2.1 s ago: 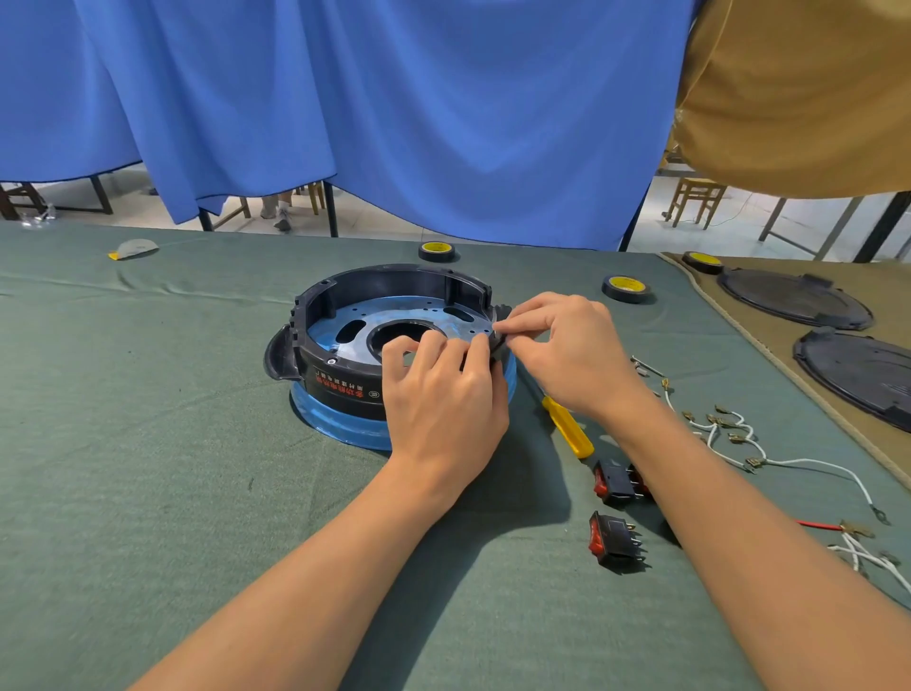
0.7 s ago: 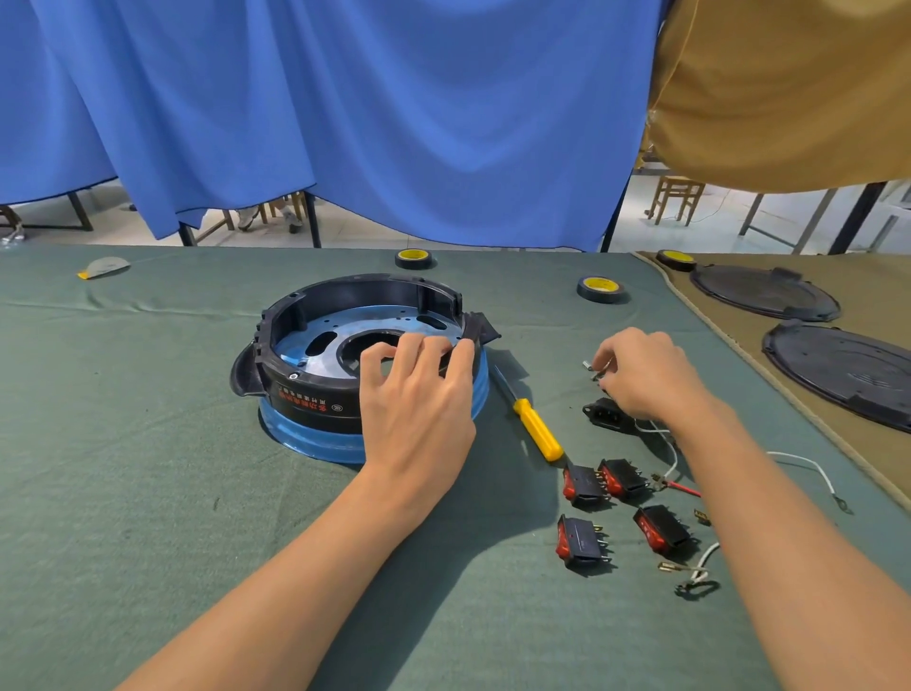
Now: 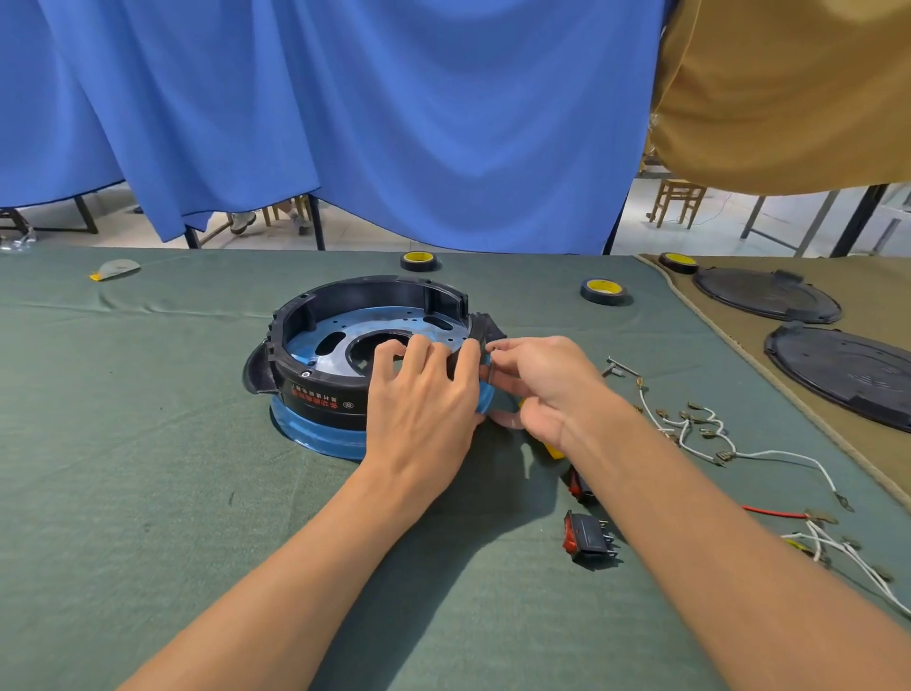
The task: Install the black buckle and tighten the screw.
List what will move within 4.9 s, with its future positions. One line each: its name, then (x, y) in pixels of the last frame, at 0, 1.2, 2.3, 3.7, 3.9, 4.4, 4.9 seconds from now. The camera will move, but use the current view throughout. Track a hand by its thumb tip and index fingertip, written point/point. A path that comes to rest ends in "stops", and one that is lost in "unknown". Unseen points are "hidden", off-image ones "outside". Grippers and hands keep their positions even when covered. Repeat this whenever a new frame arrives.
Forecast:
round blue and black cooker base: (373, 368) (404, 319) (402, 348) (420, 354) (413, 369) (405, 387) (410, 402)
long metal screw: hidden (536, 311) hidden (398, 204) (372, 252) (348, 305) (312, 328)
left hand: (469, 415)/(452, 349) (491, 325)/(434, 248) (501, 352)/(462, 312) (350, 246)/(360, 270) (323, 278)/(344, 301) (296, 305)/(333, 347) (291, 314)/(337, 361)
right hand: (494, 362)/(480, 350) (543, 302)/(543, 290) (519, 366)/(526, 359) (370, 149)/(360, 147) (374, 217)/(364, 215) (352, 281)/(348, 283) (305, 302)/(303, 304)

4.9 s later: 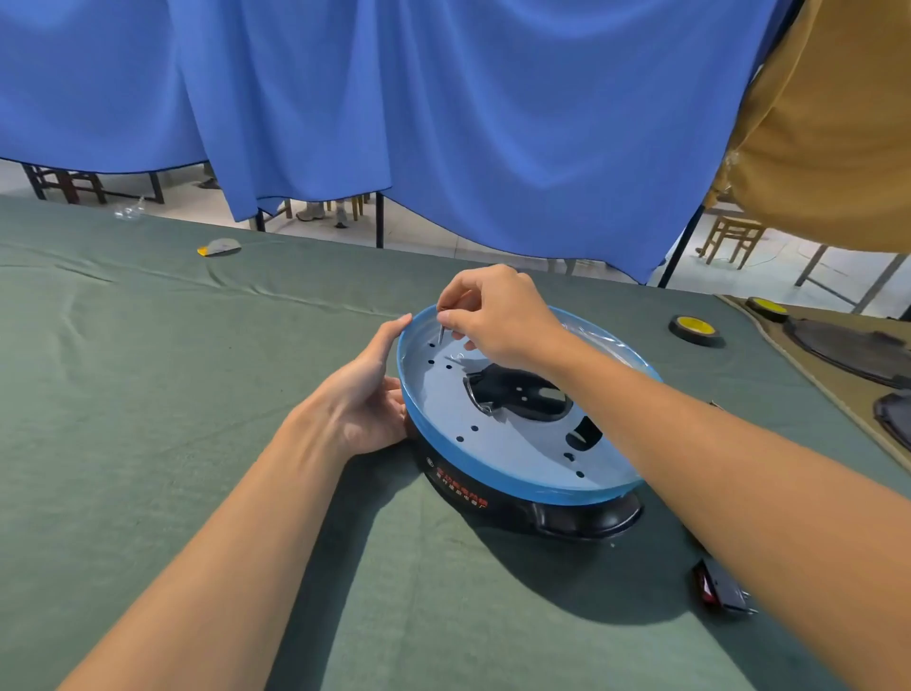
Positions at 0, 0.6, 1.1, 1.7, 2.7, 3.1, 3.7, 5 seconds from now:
round blue and black cooker base: (524, 420) (566, 453) (571, 455) (572, 457) (570, 456) (570, 455) (551, 435) (567, 439)
yellow-handled screwdriver: (707, 487) (707, 487) (707, 487) (707, 487) (707, 487) (707, 487) (707, 487) (631, 286)
long metal screw: (441, 335) (454, 362) (458, 378) (458, 377) hidden hidden hidden hidden
left hand: (424, 319)/(450, 369) (448, 358)/(462, 420) (447, 359)/(459, 421) (448, 358)/(461, 421) (447, 359)/(458, 422) (445, 350)/(462, 423) (445, 359)/(440, 406) (444, 351)/(449, 415)
right hand: (439, 309)/(437, 311) (459, 343)/(447, 341) (458, 365)/(441, 364) (469, 359)/(439, 363) (446, 368)/(463, 379) (442, 363)/(459, 375) (638, 321)/(657, 355) (601, 264)/(632, 229)

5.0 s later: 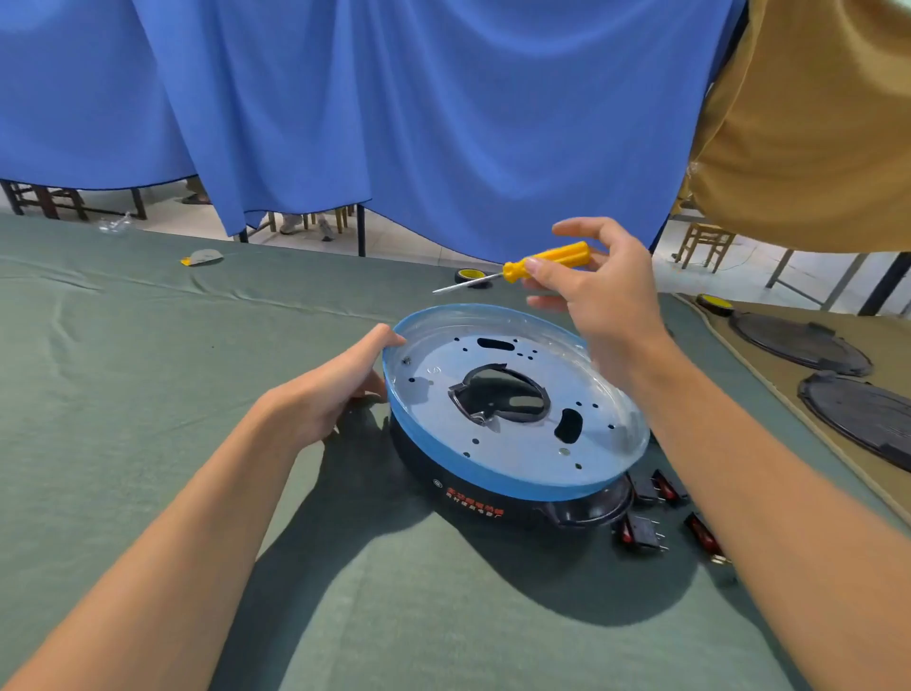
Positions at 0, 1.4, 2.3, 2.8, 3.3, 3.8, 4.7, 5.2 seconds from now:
yellow-handled screwdriver: (520, 268) (406, 308) (396, 310) (404, 312) (405, 315) (402, 321) (407, 309) (399, 313)
left hand: (401, 339)/(410, 398) (397, 350)/(414, 340) (406, 342)/(416, 334) (411, 343)/(413, 341) (418, 340)/(420, 349) (416, 334)/(424, 342) stops
right hand: (528, 259)/(553, 229) (407, 295)/(391, 245) (387, 277)/(392, 265) (390, 277)/(388, 262) (395, 289)/(387, 273) (396, 294)/(384, 280) (399, 263)/(423, 261) (393, 274)/(401, 263)

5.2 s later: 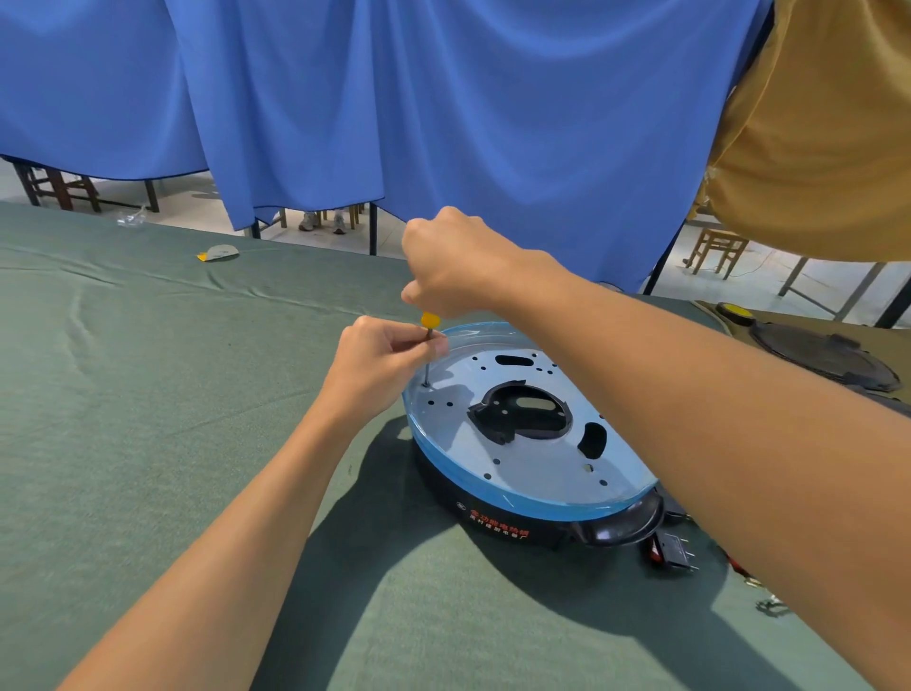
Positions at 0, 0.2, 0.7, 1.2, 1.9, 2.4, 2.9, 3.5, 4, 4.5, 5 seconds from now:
right hand: (420, 277)/(430, 266) (431, 274)/(448, 271) (426, 270)/(430, 264) (412, 275)/(419, 264) (434, 274)/(448, 269) (418, 308)/(419, 304) (414, 309)/(433, 301) (421, 315)/(426, 309) (421, 312)/(440, 304) (416, 298)/(437, 289) (417, 274)/(438, 272)

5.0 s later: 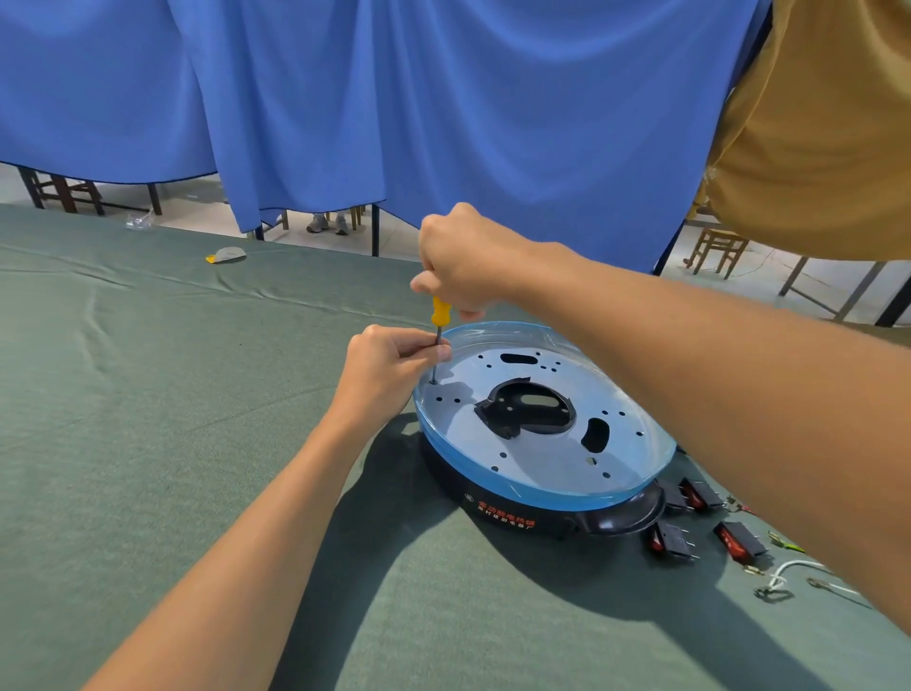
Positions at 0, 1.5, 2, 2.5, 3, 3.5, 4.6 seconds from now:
right hand: (424, 274)/(446, 273) (430, 277)/(450, 276) (443, 282)/(451, 287) (447, 280)/(448, 283) (422, 280)/(438, 277) (422, 273)/(456, 275) (420, 285)/(446, 281)

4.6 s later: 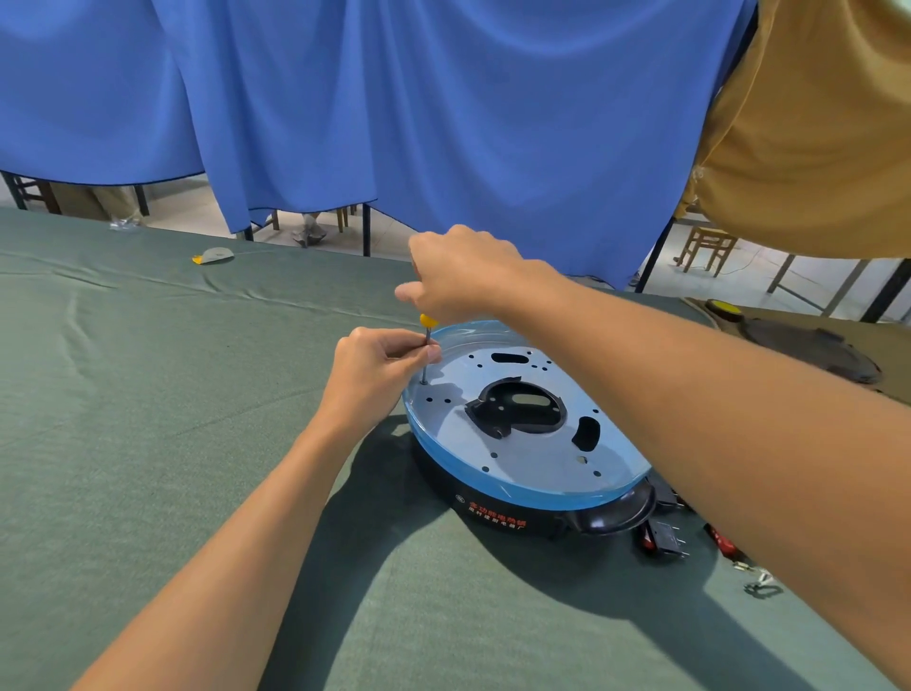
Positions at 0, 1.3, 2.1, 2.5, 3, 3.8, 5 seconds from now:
right hand: (408, 285)/(435, 281) (418, 284)/(423, 276) (414, 279)/(438, 281) (411, 281)/(429, 271) (398, 277)/(442, 274) (412, 307)/(432, 297) (429, 325)/(416, 325)

